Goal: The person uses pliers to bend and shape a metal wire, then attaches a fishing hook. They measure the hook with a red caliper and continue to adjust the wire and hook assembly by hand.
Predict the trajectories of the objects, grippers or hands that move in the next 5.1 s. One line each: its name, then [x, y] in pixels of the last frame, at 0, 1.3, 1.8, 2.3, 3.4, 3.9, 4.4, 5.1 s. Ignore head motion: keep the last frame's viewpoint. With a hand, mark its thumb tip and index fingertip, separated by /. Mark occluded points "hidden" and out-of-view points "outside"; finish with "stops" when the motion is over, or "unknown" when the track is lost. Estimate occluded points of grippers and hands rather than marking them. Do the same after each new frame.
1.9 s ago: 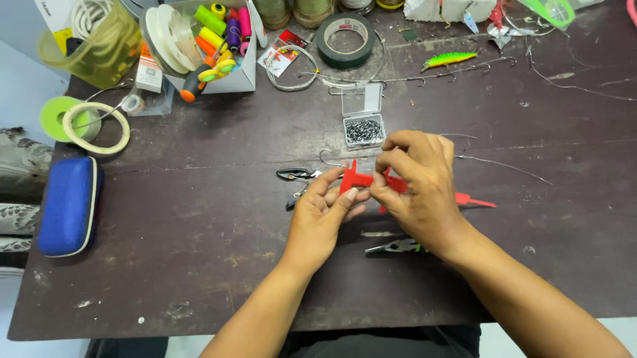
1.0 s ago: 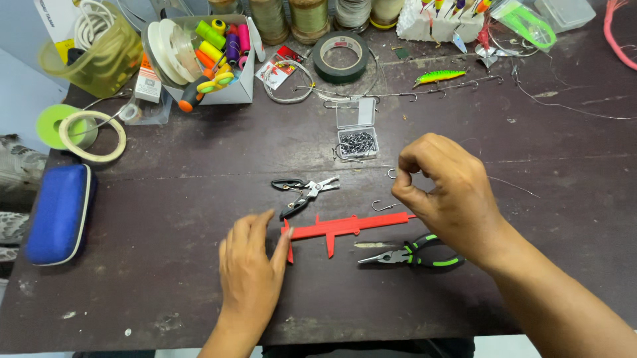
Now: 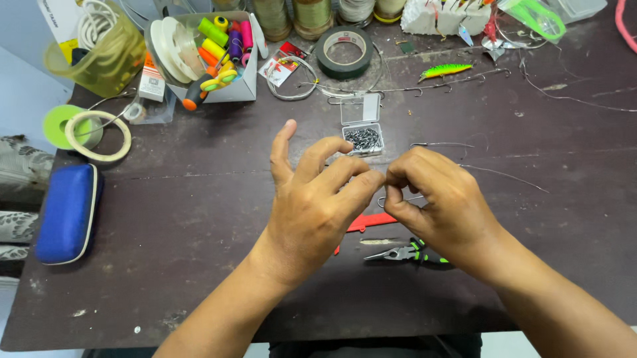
dark fishing hook with swivel: hidden [381, 171] [373, 153] [309, 144] [337, 138] hidden hidden [356, 151]
silver fishing hook with wire leader: [400, 200] [400, 200] [400, 200] [397, 203] [440, 138] [414, 119] [414, 133] [402, 142]
left hand: [366, 173]/[374, 179] [371, 170]/[368, 173] [370, 152]/[363, 153] [337, 122]/[332, 126] [372, 118]/[372, 117] [363, 121]/[365, 122] [378, 131]/[381, 124] [386, 147]/[390, 139]
right hand: [394, 181]/[395, 188] [391, 184]/[387, 179] [396, 180]/[377, 157] [407, 205]/[407, 197] [448, 155]/[450, 149] [422, 139]/[423, 134] [417, 145]/[419, 143] [410, 151]/[415, 143]

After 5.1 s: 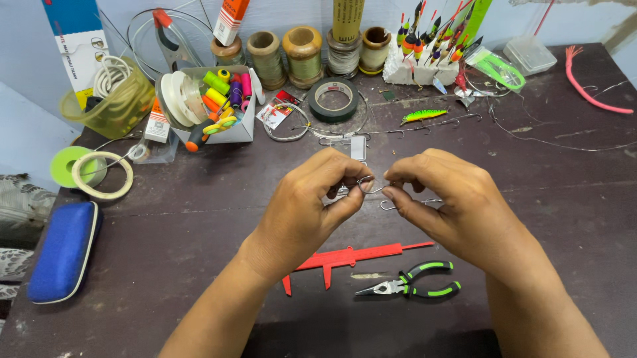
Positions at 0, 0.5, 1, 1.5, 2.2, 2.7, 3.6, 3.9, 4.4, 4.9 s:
dark fishing hook with swivel: [339, 193] [333, 201] [330, 195] [327, 195] [322, 194] [320, 192] hidden hidden hidden hidden
silver fishing hook with wire leader: [372, 188] [381, 192] [381, 178] [377, 173] [369, 173] [363, 171] [364, 176] stops
left hand: [365, 189]/[368, 183] [377, 201]/[371, 159] [371, 188]/[367, 173] [364, 180]/[367, 173] [363, 180]/[364, 180] [363, 177]/[361, 176] [354, 185]/[368, 165] [358, 180]/[364, 167] [360, 177]/[359, 172] [351, 182]/[356, 174]
right hand: [386, 192]/[390, 186] [391, 196]/[388, 181] [399, 188]/[388, 167] [399, 185]/[379, 177] [375, 171]/[377, 170] [373, 178]/[371, 167] [374, 182]/[374, 174] [377, 180]/[372, 175] [378, 175]/[376, 178] [380, 176]/[375, 184]

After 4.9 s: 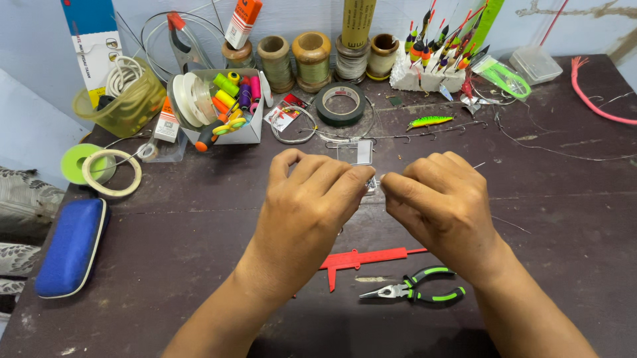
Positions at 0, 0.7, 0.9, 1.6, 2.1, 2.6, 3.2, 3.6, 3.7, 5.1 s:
dark fishing hook with swivel: hidden hidden [342, 219] [343, 223] [344, 226] [325, 219] [318, 245] [301, 239] [296, 227] [346, 258]
silver fishing hook with wire leader: [378, 180] [380, 175] [386, 172] [398, 163] [400, 165] [395, 171] [394, 176] [389, 181] [387, 182] [363, 174]
left hand: [362, 183]/[368, 175] [354, 181]/[365, 157] [360, 186]/[364, 151] [356, 180]/[350, 206] [354, 178]/[358, 205] [350, 177]/[344, 201] [347, 193]/[342, 223] [347, 190]/[338, 204] [346, 181]/[348, 184] [363, 192]/[366, 182]
right hand: [390, 178]/[385, 186] [388, 177]/[387, 176] [395, 171]/[396, 173] [409, 165]/[411, 166] [412, 164]/[412, 167] [408, 168]/[408, 177] [413, 171]/[406, 175] [400, 178]/[398, 177] [398, 181]/[396, 181] [378, 193]/[359, 179]

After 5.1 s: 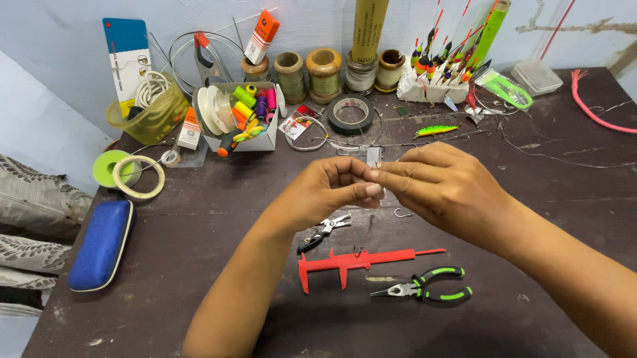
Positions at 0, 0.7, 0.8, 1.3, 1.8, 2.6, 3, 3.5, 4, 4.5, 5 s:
dark fishing hook with swivel: [358, 249] hidden hidden hidden hidden [373, 181] [395, 199] [388, 203] [381, 205] [375, 209] [377, 197]
silver fishing hook with wire leader: [373, 173] [358, 148] [362, 148] [373, 163] [371, 156] [372, 152] [375, 152] stops
left hand: [373, 190]/[375, 182] [364, 154]/[359, 154] [365, 153]/[359, 155] [371, 155]/[368, 153] [370, 156]/[369, 155] [366, 155]/[369, 156] [370, 157]/[372, 157] [370, 157]/[373, 161] [366, 154]/[373, 162] [371, 157]/[379, 168] [375, 160]/[380, 171]
right hand: [387, 189]/[370, 176] [382, 182]/[389, 169] [367, 184]/[379, 170] [379, 170]/[380, 171] [382, 170]/[380, 173] [391, 168]/[379, 167] [389, 171]/[377, 165] [386, 168]/[381, 169] [381, 172]/[377, 170] [394, 162]/[382, 166] [396, 156]/[385, 161]

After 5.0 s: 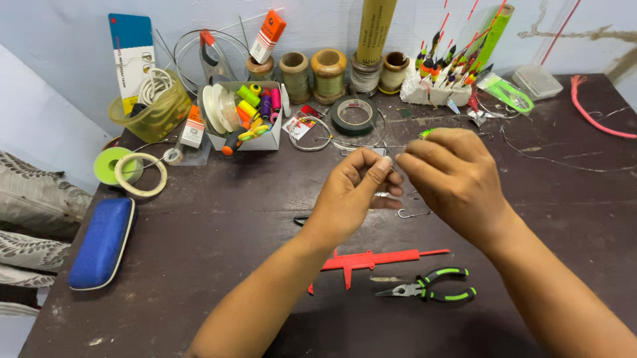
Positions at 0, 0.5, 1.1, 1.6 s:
right hand: [408, 155]/[396, 161] [396, 169]/[395, 159] [398, 162]/[397, 162] [405, 164]/[396, 160]

